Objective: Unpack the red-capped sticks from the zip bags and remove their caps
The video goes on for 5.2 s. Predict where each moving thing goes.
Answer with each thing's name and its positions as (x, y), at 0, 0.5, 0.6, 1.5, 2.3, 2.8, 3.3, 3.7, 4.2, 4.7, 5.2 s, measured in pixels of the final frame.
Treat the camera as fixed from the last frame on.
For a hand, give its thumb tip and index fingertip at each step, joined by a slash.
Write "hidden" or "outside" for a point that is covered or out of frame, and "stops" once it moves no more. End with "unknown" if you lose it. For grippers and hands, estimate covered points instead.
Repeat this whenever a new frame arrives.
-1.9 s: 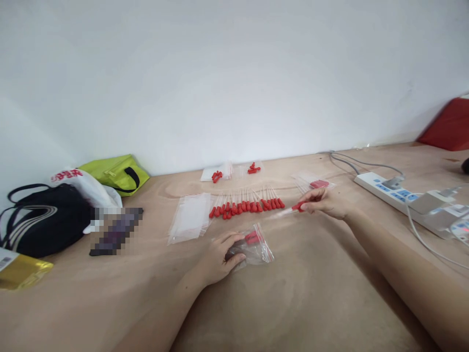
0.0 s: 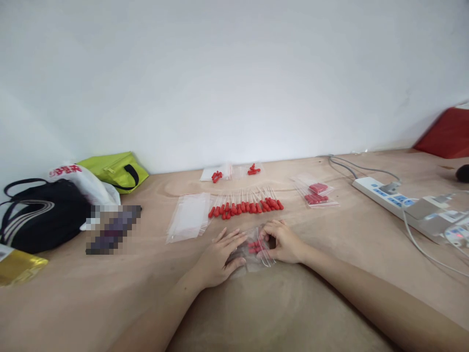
clear zip bag: (249, 250) (251, 253) hidden hidden (226, 249) (169, 211) (175, 219) (189, 216) (171, 228) (173, 232) (173, 232)
clear zip bag: (313, 186) (313, 186) (313, 186) (313, 186) (308, 185) (311, 186) (310, 185) (314, 176) (270, 214) (256, 248) (257, 249)
bunch of red-capped sticks: (254, 246) (266, 242) (269, 239) (240, 206) (240, 206) hidden hidden hidden hidden hidden hidden
right hand: (258, 258)/(261, 244) (269, 251)/(268, 245) (270, 246)/(270, 239) (244, 210)/(234, 210) (303, 192)/(307, 189) (315, 188)/(320, 187) (317, 189)/(320, 188) (328, 183)/(327, 181) (295, 196)/(296, 194) (270, 239)/(273, 234) (264, 247)/(267, 229)

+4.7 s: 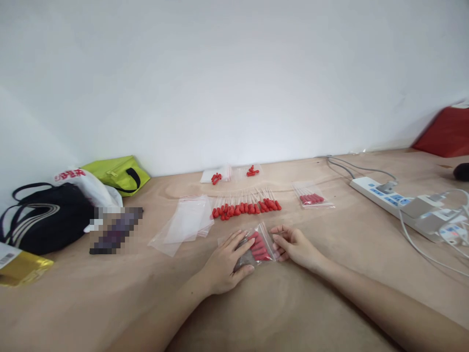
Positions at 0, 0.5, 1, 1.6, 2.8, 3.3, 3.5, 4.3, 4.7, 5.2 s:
left hand: (252, 269)/(256, 241) (255, 236)/(265, 230) (259, 240)/(266, 243) (261, 238)/(262, 243) (263, 242)/(260, 248) (260, 243)/(257, 250) (256, 237)/(261, 232) (251, 261)/(251, 231) stops
right hand: (269, 240)/(271, 234) (263, 247)/(266, 229) (261, 248)/(270, 231) (264, 240)/(266, 237) (267, 244)/(271, 251) (264, 245)/(270, 249) (268, 243)/(268, 246) (265, 247)/(260, 237) (265, 257)/(262, 243) (265, 251)/(261, 242)

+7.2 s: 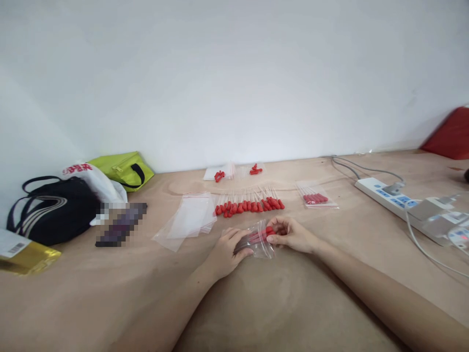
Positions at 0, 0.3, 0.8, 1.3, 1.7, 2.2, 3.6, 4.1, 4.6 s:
clear zip bag: (254, 242) (252, 242) (250, 241) (250, 242) (250, 244) (251, 245) (247, 245) (243, 246) (194, 214)
bunch of red-capped sticks: (268, 232) (287, 223) (288, 195) (290, 202) (291, 202) (291, 202) hidden hidden hidden
bunch of red-capped sticks: hidden (252, 239) (252, 239) (252, 239) (252, 239) (256, 240) (266, 201) (265, 203) hidden
left hand: (252, 251)/(252, 234) (250, 250)/(250, 234) (250, 251)/(250, 234) (249, 251)/(250, 234) (249, 254)/(249, 234) (251, 260)/(250, 233) (233, 235)/(233, 231) (233, 239)/(228, 240) (181, 217)/(181, 215)
right hand: (267, 241)/(269, 232) (293, 220)/(293, 217) (291, 200)/(286, 196) (289, 209)/(286, 201) (270, 238)/(269, 236) (264, 248)/(260, 233) (268, 201)/(258, 200) (294, 196)/(293, 195) (311, 196)/(331, 193)

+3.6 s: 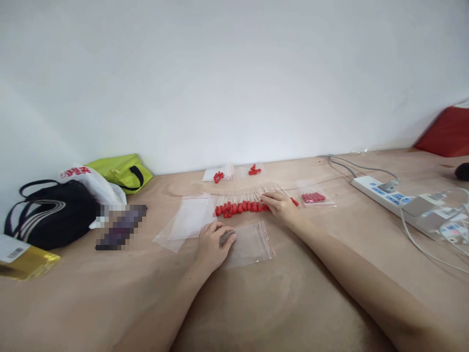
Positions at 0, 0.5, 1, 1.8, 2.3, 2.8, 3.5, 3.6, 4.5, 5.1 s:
clear zip bag: (248, 244) (244, 245) (194, 215) (182, 228) stops
clear zip bag: (314, 195) (314, 195) (314, 194) (257, 249) (246, 245) (248, 250) (247, 248) (247, 248) (245, 255) (255, 246)
left hand: (233, 234)/(234, 231) (233, 239)/(229, 240) (181, 218)/(181, 216) (219, 225)/(224, 219) (252, 265)/(255, 238) (253, 235)/(262, 234) (253, 233)/(255, 239) (251, 232)/(254, 238) (254, 235)/(258, 233) (250, 259)/(254, 232)
right hand: (267, 201)/(257, 200) (293, 195)/(292, 194) (310, 195)/(329, 191) (263, 246)/(260, 234) (262, 244)/(261, 224) (256, 244)/(262, 222) (260, 240)/(258, 239) (261, 244)/(255, 240) (266, 243)/(268, 247) (264, 245)/(260, 239)

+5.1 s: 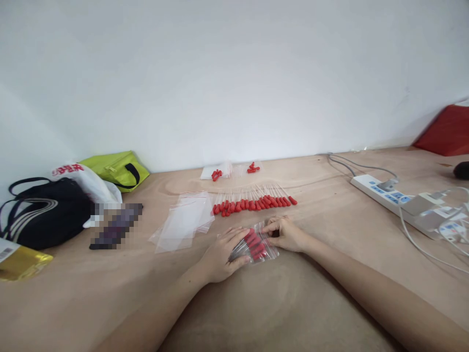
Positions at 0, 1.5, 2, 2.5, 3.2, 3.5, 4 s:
bunch of red-capped sticks: hidden (257, 242) (262, 237) (292, 220) (283, 197) stops
right hand: (261, 244)/(258, 238) (261, 256)/(262, 241) (263, 250)/(262, 239) (298, 214)/(293, 212) (289, 203)/(278, 198) (285, 207)/(275, 201) (264, 238)/(262, 237)

